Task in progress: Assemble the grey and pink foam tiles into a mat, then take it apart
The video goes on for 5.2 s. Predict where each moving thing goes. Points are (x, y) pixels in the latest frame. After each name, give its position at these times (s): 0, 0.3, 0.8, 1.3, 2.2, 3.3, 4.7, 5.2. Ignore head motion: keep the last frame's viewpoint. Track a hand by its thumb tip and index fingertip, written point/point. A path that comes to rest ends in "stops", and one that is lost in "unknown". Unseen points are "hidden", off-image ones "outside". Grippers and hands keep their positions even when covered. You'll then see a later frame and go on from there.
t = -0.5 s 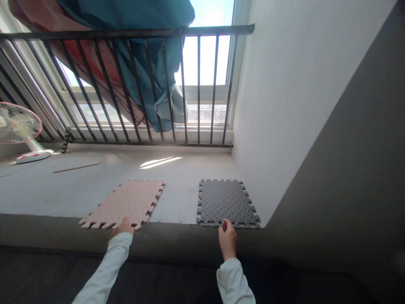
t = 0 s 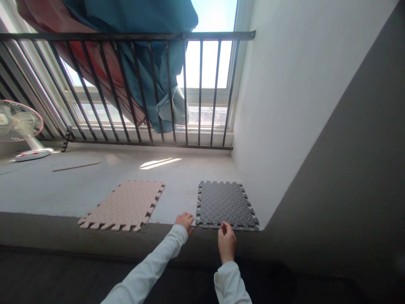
grey foam tile: (224, 204) (224, 204) (175, 174) (121, 195) (127, 201) stops
left hand: (190, 229)/(193, 222) (198, 224)/(202, 220) (141, 169)/(146, 167) (104, 212)/(106, 210) (132, 224)/(135, 219) (131, 227)/(130, 220) stops

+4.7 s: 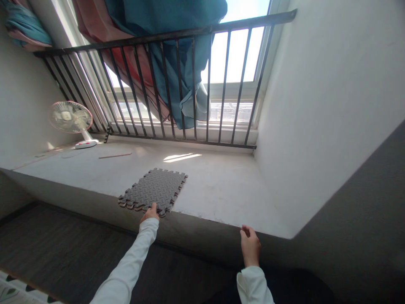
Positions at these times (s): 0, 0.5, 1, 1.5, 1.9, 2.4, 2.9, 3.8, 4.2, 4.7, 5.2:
grey foam tile: (155, 189) (155, 189) (155, 189) (155, 189) (155, 189) (155, 189) (172, 187) (207, 209) (210, 205) (210, 205) (233, 200)
left hand: (156, 213)/(156, 206) (156, 214)/(156, 206) (157, 213)/(156, 206) (156, 212)/(156, 206) (157, 212)/(156, 206) (155, 210)/(155, 205) (187, 198)/(186, 195) (193, 234)/(203, 225) (200, 229)/(209, 218) (195, 229)/(184, 215) (216, 217)/(210, 202)
right hand: (242, 230)/(242, 226) (243, 230)/(242, 226) (243, 230)/(242, 227) (243, 230)/(242, 226) (242, 229)/(241, 227) (243, 230)/(241, 227) (245, 230)/(244, 226) (257, 233)/(256, 229) stops

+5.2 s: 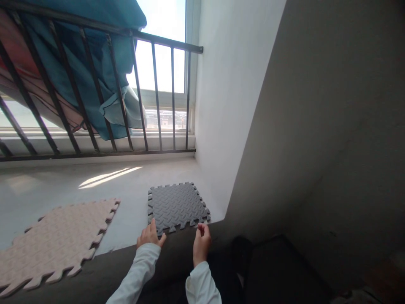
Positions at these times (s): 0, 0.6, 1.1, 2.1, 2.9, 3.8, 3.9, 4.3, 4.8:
grey foam tile: (176, 206) (189, 206) stops
pink foam tile: (56, 241) (56, 241) (56, 241) (56, 241) (49, 241) (91, 223) (111, 217) (124, 216) (126, 214)
left hand: (161, 232)/(153, 219) (172, 232)/(167, 219) (173, 232)/(171, 220) (173, 231)/(169, 223) (106, 252)/(111, 242) (126, 230)/(132, 224) (142, 228)/(148, 225) (155, 229)/(158, 226) (155, 221)/(159, 217)
right hand: (199, 229)/(198, 225) (199, 229)/(198, 225) (198, 230)/(197, 225) (196, 231)/(195, 227) (193, 234)/(194, 228) (191, 234)/(192, 229) (191, 234)/(192, 229) (190, 236)/(190, 227) (189, 242)/(189, 227)

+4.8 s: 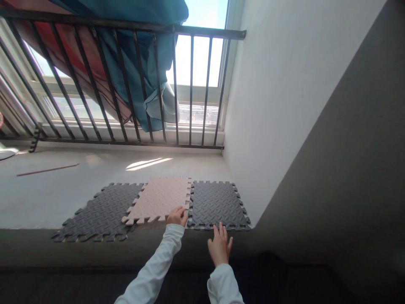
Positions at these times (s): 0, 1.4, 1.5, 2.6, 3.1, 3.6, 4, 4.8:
left hand: (184, 212)/(186, 209) (192, 228)/(191, 225) (193, 224)/(191, 217) (195, 205)/(191, 200) (196, 197)/(194, 191) (197, 192)/(194, 186) (131, 229)/(130, 225) unknown
right hand: (214, 241)/(214, 226) (215, 241)/(215, 227) (215, 241)/(216, 227) (214, 236)/(213, 223) (216, 232)/(214, 222) (215, 230)/(215, 220) (213, 227)/(214, 219) (217, 236)/(218, 227)

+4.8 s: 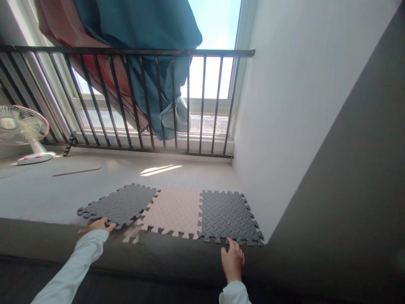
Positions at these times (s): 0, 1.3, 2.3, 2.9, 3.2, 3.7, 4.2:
grey foam tile: (229, 216) (237, 227) stops
grey foam tile: hidden (123, 163) (205, 199) stops
right hand: (227, 248)/(227, 239) (219, 239)/(220, 239) (224, 248)/(225, 246) stops

